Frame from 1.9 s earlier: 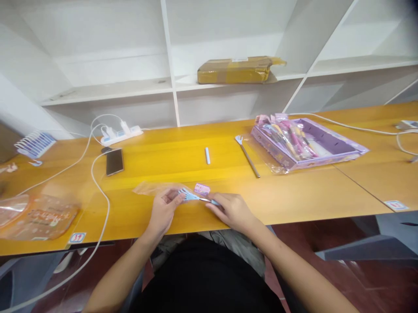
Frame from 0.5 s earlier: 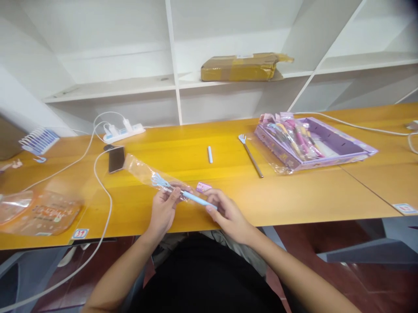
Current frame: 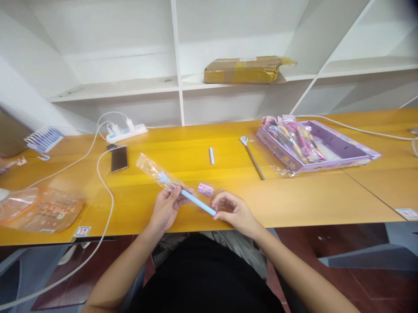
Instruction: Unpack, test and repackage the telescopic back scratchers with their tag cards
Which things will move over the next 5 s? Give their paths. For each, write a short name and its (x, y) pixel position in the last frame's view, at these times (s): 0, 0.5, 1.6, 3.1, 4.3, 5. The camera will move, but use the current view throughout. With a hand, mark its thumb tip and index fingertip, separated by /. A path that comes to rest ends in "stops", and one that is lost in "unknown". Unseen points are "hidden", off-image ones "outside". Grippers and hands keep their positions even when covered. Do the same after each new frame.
blue telescopic back scratcher: (187, 194) (186, 188) (190, 192) (189, 181) (196, 187) (203, 200)
clear plastic sleeve: (163, 177) (158, 181) (186, 193) (183, 173) (189, 177) (201, 189)
left hand: (180, 186)/(183, 188) (183, 189)/(193, 191) (201, 202)/(207, 209) (199, 202)/(202, 206) (206, 213)/(206, 212) (205, 221)/(208, 225)
right hand: (211, 216)/(214, 207) (216, 200)/(218, 199) (207, 209)/(211, 209) (206, 211)/(203, 210) (207, 212)/(212, 223) (213, 202)/(215, 213)

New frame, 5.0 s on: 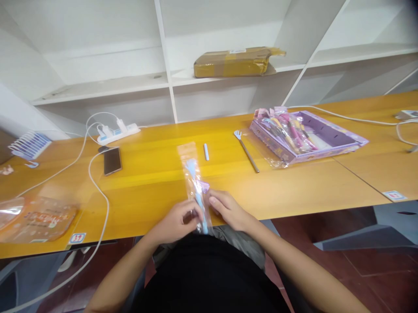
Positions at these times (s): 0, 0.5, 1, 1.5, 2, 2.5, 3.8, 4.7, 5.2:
blue telescopic back scratcher: (199, 198) (206, 232) (201, 233) (202, 232) (201, 234) (202, 235) (205, 233) stops
clear plastic sleeve: (195, 187) (205, 226) (201, 229) (202, 230) (200, 232) (201, 233) (204, 231) stops
left hand: (201, 219)/(204, 223) (191, 201)/(196, 200) (188, 197)/(188, 194) (190, 198)/(187, 187) (184, 196)/(184, 191) (181, 194)/(185, 203) (191, 197)/(197, 193) stops
right hand: (208, 199)/(210, 210) (196, 228)/(200, 228) (209, 190)/(204, 188) (210, 191)/(207, 184) (210, 190)/(211, 185) (215, 185)/(212, 180) (205, 187)/(204, 186) stops

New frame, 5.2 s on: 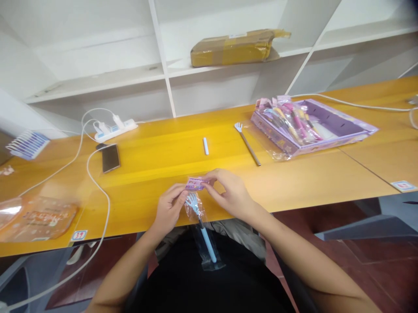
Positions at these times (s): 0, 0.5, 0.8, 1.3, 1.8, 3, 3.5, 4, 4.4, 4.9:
pink tag card: (195, 183) (194, 187) (192, 187) (189, 185) (187, 184) (184, 187) (187, 183) (190, 184) (189, 184) (189, 181)
left hand: (187, 191)/(195, 187) (187, 192)/(194, 188) (190, 192)/(193, 189) (187, 190)/(189, 187) (186, 191)/(188, 187) (184, 190)/(184, 186) (182, 192)/(178, 184) (186, 192)/(182, 177) (186, 191)/(179, 178) (186, 191)/(189, 186)
right hand: (206, 184)/(203, 182) (204, 186)/(201, 186) (203, 183)/(202, 184) (200, 180)/(197, 182) (197, 189)/(185, 182) (200, 195)/(184, 184) (201, 191)/(189, 175) (204, 193)/(190, 176) (207, 191)/(192, 182) (202, 198)/(188, 194)

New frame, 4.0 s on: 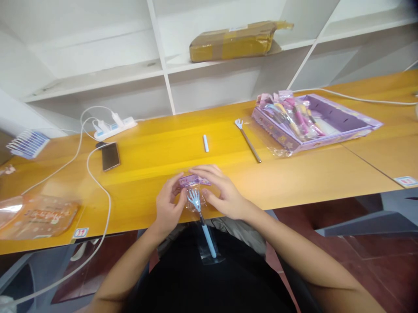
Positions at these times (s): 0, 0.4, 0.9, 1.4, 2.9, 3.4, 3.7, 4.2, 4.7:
blue telescopic back scratcher: (204, 223) (204, 224) (204, 224) (202, 226) (384, 53) (292, 120) stops
clear plastic sleeve: (203, 223) (203, 223) (203, 223) (201, 224) (398, 38) (290, 118) stops
pink tag card: (189, 181) (188, 182) (188, 178) (185, 182) hidden (268, 98) (268, 98) hidden hidden
metal back scratcher with blue claw: (248, 140) (248, 140) (248, 140) (248, 140) (248, 140) (248, 140) (239, 141) (202, 144) (178, 195)
light blue handle grip: (206, 143) (206, 143) (206, 143) (206, 143) (206, 143) (206, 143) (206, 143) (206, 143) (191, 190)
left hand: (186, 189)/(181, 175) (186, 188)/(178, 175) (185, 189)/(188, 184) (181, 186)/(173, 183) (186, 196)/(190, 180) (188, 196)/(194, 184) (189, 197)/(195, 185) (190, 196)/(196, 186) (199, 202)/(197, 204)
right hand: (203, 190)/(189, 173) (207, 188)/(191, 180) (201, 196)/(188, 191) (199, 200)/(186, 195) (380, 57)/outside (288, 112)/(293, 106) (233, 141)/(242, 139) (203, 147)/(209, 150) (188, 202)/(192, 209)

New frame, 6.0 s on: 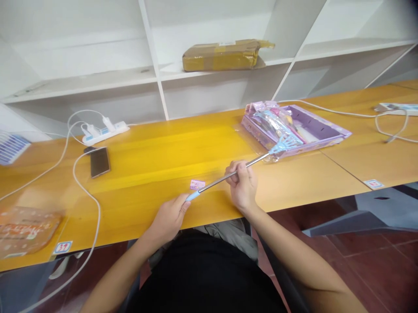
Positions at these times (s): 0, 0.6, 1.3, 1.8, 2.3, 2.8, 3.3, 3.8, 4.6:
metal back scratcher with blue claw: (238, 170) (236, 173) (228, 169) (221, 182) (208, 186) (201, 188) (199, 188) (197, 199) (214, 207)
light blue handle grip: (187, 200) (187, 202) (186, 199) (188, 202) (185, 201) (184, 202) (183, 200) (176, 208) (109, 207)
left hand: (189, 201)/(193, 201) (189, 202)/(193, 203) (187, 199)/(191, 198) (189, 201)/(190, 207) (187, 201)/(185, 210) (186, 201)/(183, 209) (186, 201)/(183, 209) (181, 204)/(177, 211) (111, 203)/(110, 211)
right hand: (240, 163)/(233, 172) (237, 164)/(229, 176) (236, 160)/(220, 167) (253, 155)/(246, 160) (226, 168)/(221, 173) (216, 171)/(211, 176) (211, 174)/(206, 180) (204, 192)/(198, 184) (313, 190)/(314, 196)

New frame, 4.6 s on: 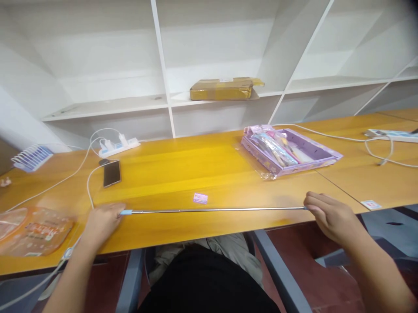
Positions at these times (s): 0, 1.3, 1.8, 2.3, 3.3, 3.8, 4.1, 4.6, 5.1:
metal back scratcher with blue claw: (216, 210) (221, 195) (193, 217) (196, 219) (225, 214) (228, 211) (230, 209) (196, 217) (199, 219)
light blue handle grip: (122, 212) (140, 213) (172, 222) (174, 223) (140, 228) (144, 230) (149, 228) (175, 225) (177, 227)
left hand: (122, 211)/(120, 219) (147, 214)/(149, 210) (181, 220)/(181, 222) (182, 222)/(174, 228) (149, 232)/(139, 233) (153, 231)/(142, 235) (158, 228)/(147, 233) (186, 223)/(177, 230) (186, 226)/(180, 230)
right hand: (308, 205)/(311, 213) (304, 176)/(294, 182) (212, 218)/(208, 212) (213, 218)/(214, 221) (310, 200)/(313, 210) (310, 198)/(307, 203) (309, 194)/(308, 200) (215, 214)/(218, 219) (217, 213)/(223, 223)

